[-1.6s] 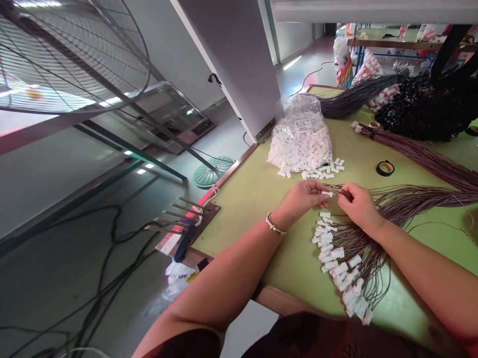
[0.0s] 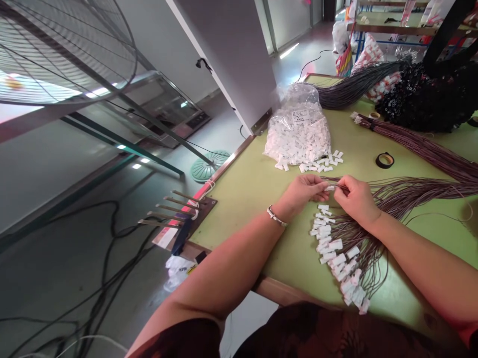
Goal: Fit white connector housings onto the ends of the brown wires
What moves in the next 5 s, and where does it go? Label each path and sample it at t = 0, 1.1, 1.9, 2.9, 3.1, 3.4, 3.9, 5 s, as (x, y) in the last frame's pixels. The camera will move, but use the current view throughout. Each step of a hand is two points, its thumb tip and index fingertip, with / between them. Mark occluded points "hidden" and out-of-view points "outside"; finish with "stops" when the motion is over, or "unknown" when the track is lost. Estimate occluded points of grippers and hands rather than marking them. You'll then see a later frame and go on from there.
white connector housing: (329, 188) (333, 186) (313, 179) (327, 185) (328, 185) (328, 186) (333, 189) (334, 187)
left hand: (332, 183)/(327, 187) (332, 186)/(330, 187) (324, 181)/(319, 182) (323, 170)/(327, 184) (331, 184)/(327, 185) (330, 187)/(327, 187) (335, 190)/(331, 190) (335, 187)/(334, 183)
right hand: (339, 190)/(340, 192) (338, 187)/(342, 189) (347, 183)/(348, 186) (342, 186)/(344, 190) stops

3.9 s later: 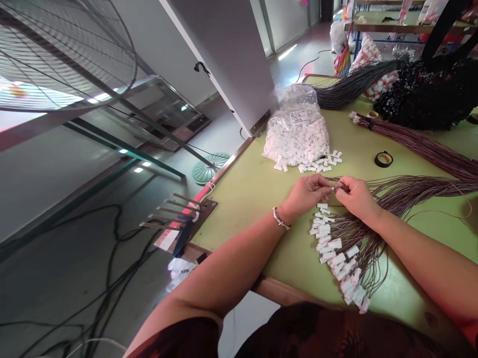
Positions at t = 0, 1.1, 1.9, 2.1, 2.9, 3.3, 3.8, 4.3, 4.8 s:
white connector housing: (332, 189) (332, 187) (331, 189) (331, 188) (330, 191) (330, 193) (330, 191) (332, 193) (329, 223)
left hand: (334, 190)/(330, 190) (333, 187)/(333, 183) (330, 192)/(336, 192) (331, 191)/(336, 192) (332, 193)/(332, 195) (332, 196)/(334, 198) (333, 189)/(328, 199) (333, 191)/(328, 201) (328, 227)/(326, 228)
right hand: (339, 192)/(341, 195) (339, 189)/(341, 192) (340, 193)/(342, 196) (340, 192)/(341, 196) (341, 193)/(343, 196) (339, 196)/(337, 197) (340, 194)/(339, 197) (340, 195)/(339, 198) (340, 177)/(339, 179)

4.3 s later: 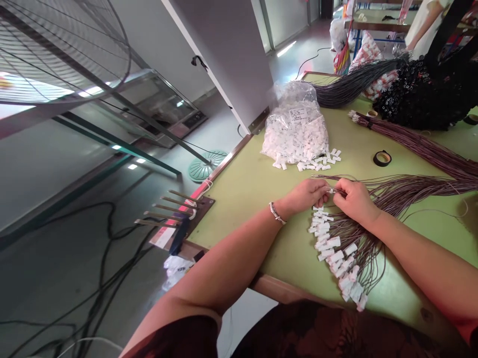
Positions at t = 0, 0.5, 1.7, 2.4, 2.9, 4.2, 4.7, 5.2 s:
white connector housing: (331, 191) (328, 221) (319, 196) (319, 196) hidden hidden hidden hidden
white connector housing: hidden hidden (320, 181) (320, 182) (327, 187) (328, 188) (312, 202) (312, 202)
white connector housing: hidden hidden (279, 170) (279, 170) (279, 170) (279, 170) (277, 169) (308, 177)
left hand: (332, 188)/(327, 198) (327, 225)/(325, 226) (321, 181)/(322, 180) (322, 187)/(326, 180) (330, 190)/(334, 186) (328, 187)/(332, 185) (295, 172)/(286, 171) (307, 178)/(313, 176)
right hand: (339, 193)/(338, 196) (340, 174)/(338, 177) (336, 186)/(338, 191) (336, 187)/(337, 191) (335, 191)/(337, 195) (335, 189)/(340, 194) (333, 180)/(332, 179) (337, 186)/(338, 188)

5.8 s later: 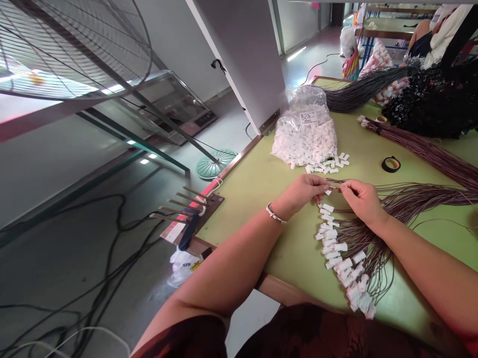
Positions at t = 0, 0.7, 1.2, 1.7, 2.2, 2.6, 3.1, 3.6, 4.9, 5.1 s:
white connector housing: (327, 192) (329, 185) (330, 187) (332, 191) (334, 194) (333, 196) (316, 204) (316, 204) hidden hidden
white connector housing: hidden hidden hidden hidden hidden hidden (308, 166) hidden (334, 188) (335, 188)
left hand: (330, 188)/(331, 191) (331, 186)/(330, 183) (334, 191)/(331, 187) (339, 194)/(334, 191) (342, 198)/(336, 195) (338, 199)/(334, 197) (312, 168)/(309, 167) (303, 167)/(312, 160) (337, 191)/(336, 185) (338, 192)/(335, 185)
right hand: (340, 189)/(341, 196) (345, 191)/(345, 196) (345, 193)/(344, 198) (344, 195)/(344, 200) (343, 198)/(343, 202) (342, 199)/(344, 204) (343, 183)/(341, 191) (341, 188)/(338, 188) (344, 192)/(341, 196) (344, 191)/(342, 195)

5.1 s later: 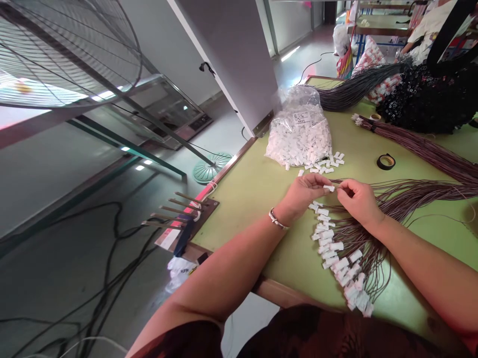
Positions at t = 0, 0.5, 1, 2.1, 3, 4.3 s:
white connector housing: (329, 188) (332, 190) (331, 188) (329, 187) (327, 188) (323, 202)
left hand: (333, 191)/(330, 185) (332, 194)/(334, 190) (333, 189)/(332, 188) (331, 188)/(329, 187) (329, 189)/(328, 188) (327, 205)/(328, 207)
right hand: (339, 191)/(338, 194) (340, 193)/(339, 196) (341, 191)/(340, 195) (343, 192)/(344, 195) (343, 195)/(344, 198) (338, 201)/(340, 205)

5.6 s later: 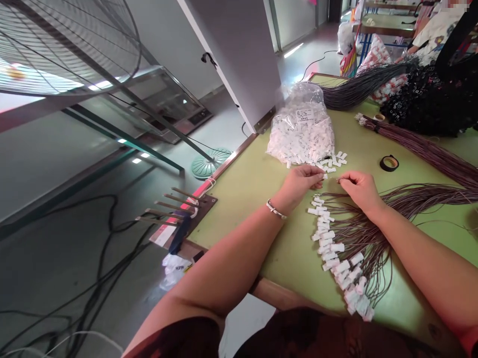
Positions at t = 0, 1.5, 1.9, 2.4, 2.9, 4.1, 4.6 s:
white connector housing: (324, 176) (332, 183) (334, 185) (323, 185) (335, 226) (319, 213) (319, 213)
left hand: (326, 176)/(325, 176) (335, 186)/(331, 183) (334, 186)/(334, 186) (324, 184)/(324, 190) (329, 228)/(319, 235) (308, 177)/(308, 184) (309, 176)/(317, 177)
right hand: (342, 181)/(339, 185) (340, 189)/(338, 192) (338, 187)/(337, 192) (334, 202)/(330, 195) (343, 177)/(343, 180) (334, 190)/(335, 193) (337, 184)/(339, 190)

